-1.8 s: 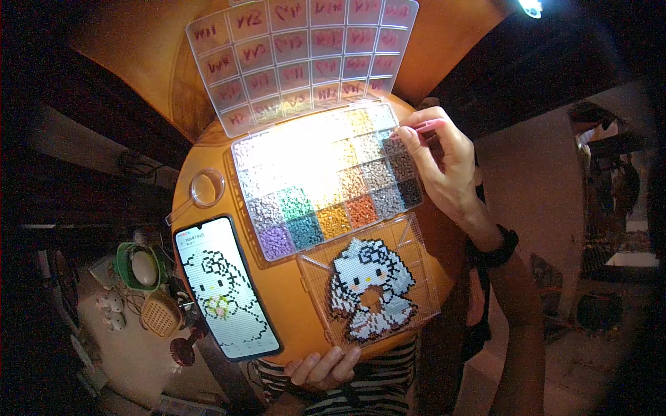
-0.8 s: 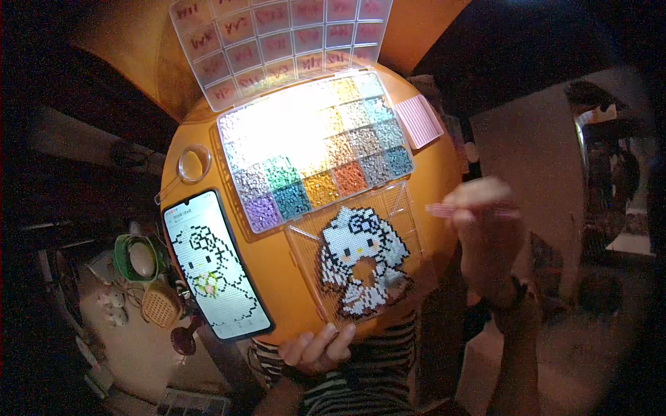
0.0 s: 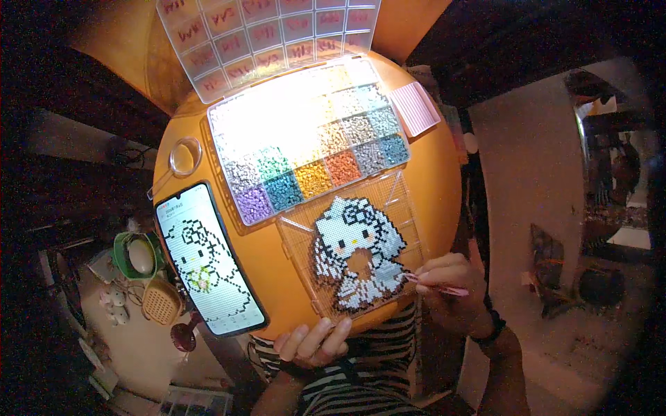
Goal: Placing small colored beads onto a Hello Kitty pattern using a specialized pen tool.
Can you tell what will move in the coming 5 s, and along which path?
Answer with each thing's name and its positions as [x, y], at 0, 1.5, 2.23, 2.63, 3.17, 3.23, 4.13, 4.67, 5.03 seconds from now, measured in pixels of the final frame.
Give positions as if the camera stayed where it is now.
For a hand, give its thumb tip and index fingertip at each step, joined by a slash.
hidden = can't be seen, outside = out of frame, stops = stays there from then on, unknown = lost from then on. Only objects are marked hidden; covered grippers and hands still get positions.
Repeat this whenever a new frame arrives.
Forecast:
pink tweezers: [438, 286] [448, 298] [448, 135] [425, 114] [435, 107] [427, 108] [465, 316] [469, 301] [467, 303]
left hand: [343, 342]/[348, 327] [346, 351]/[352, 336] [343, 357]/[345, 339] [349, 356]/[350, 338] [353, 355]/[357, 343] [348, 356]/[353, 344] [345, 359]/[346, 341] [342, 351]/[341, 334] [341, 350]/[342, 334]
right hand: [419, 285]/[425, 277] [425, 298]/[432, 290] [425, 136]/[428, 134] [409, 121]/[415, 117] [418, 113]/[427, 114] [414, 114]/[424, 115] [459, 322]/[458, 309] [468, 303]/[463, 294] [462, 306]/[460, 296]

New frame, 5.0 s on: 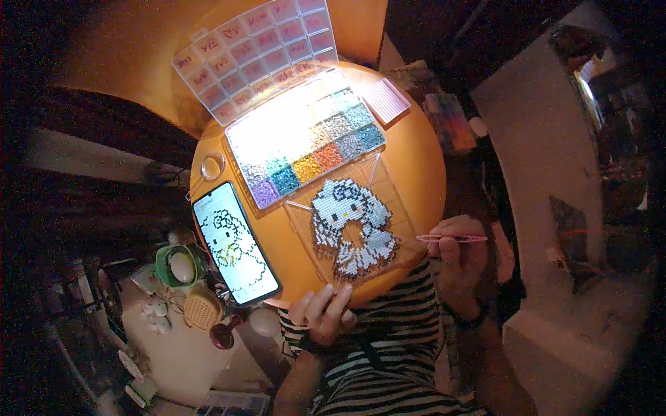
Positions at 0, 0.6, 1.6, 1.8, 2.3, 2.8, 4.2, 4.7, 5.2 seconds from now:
pink tweezers: [453, 238] [447, 244] [430, 242] [427, 243] [424, 243] [423, 243] [430, 252] stops
left hand: [349, 308]/[348, 291] [352, 307]/[352, 290] [356, 310]/[357, 293] stops
right hand: [446, 240]/[445, 234] [439, 243]/[440, 238] [416, 243]/[420, 236] [412, 244]/[416, 236] [407, 244]/[409, 237] [405, 243]/[408, 236] [417, 247]/[421, 244] stops

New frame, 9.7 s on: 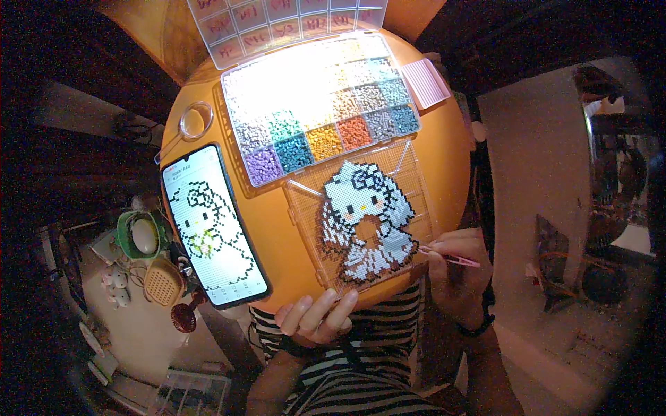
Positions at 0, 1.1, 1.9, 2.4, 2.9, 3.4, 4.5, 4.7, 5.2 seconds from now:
pink tweezers: hidden [482, 238] [475, 214] [465, 212] [466, 215] [466, 215] [470, 215] [471, 218] [484, 182]

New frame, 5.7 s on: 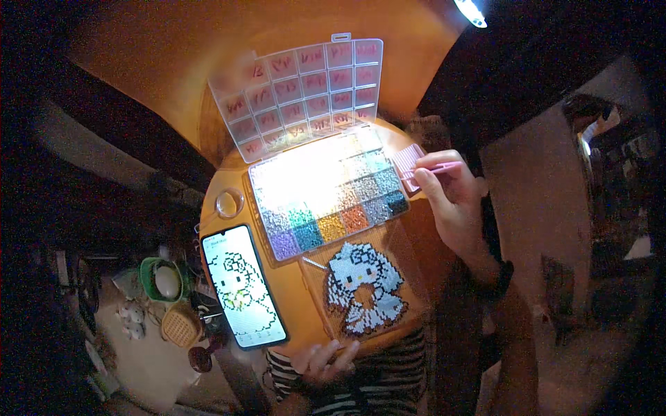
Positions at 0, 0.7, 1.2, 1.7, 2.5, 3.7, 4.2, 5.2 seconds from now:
pink tweezers: [435, 168] [400, 155] [399, 155] [399, 154] [405, 151] [433, 315] stops
right hand: [419, 172]/[422, 170] [390, 161]/[391, 158] [387, 163]/[392, 160] [387, 160]/[392, 158] [389, 156]/[392, 155] [415, 316]/[421, 310] [408, 316]/[412, 307] [414, 311]/[417, 301]

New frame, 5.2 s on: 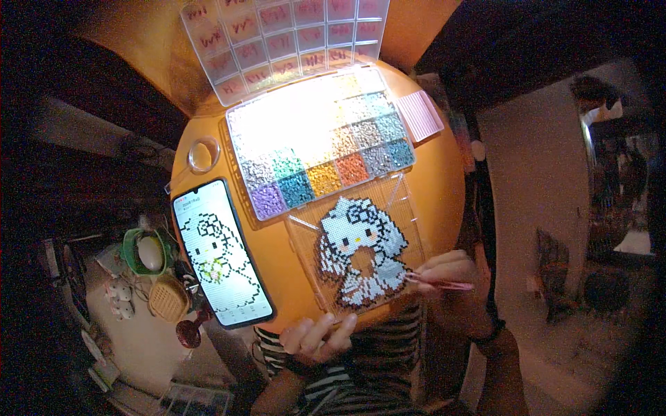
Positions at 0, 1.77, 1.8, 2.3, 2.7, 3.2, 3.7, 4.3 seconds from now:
pink tweezers: [441, 283] [419, 97] [419, 97] [444, 111] [470, 186] [445, 279] [436, 287] [435, 288]
right hand: [418, 281]/[423, 270] [401, 103]/[402, 99] [401, 103]/[402, 99] [426, 114]/[426, 111] [449, 184]/[452, 178] [427, 283]/[433, 274] [414, 288]/[422, 278] [412, 288]/[418, 277]

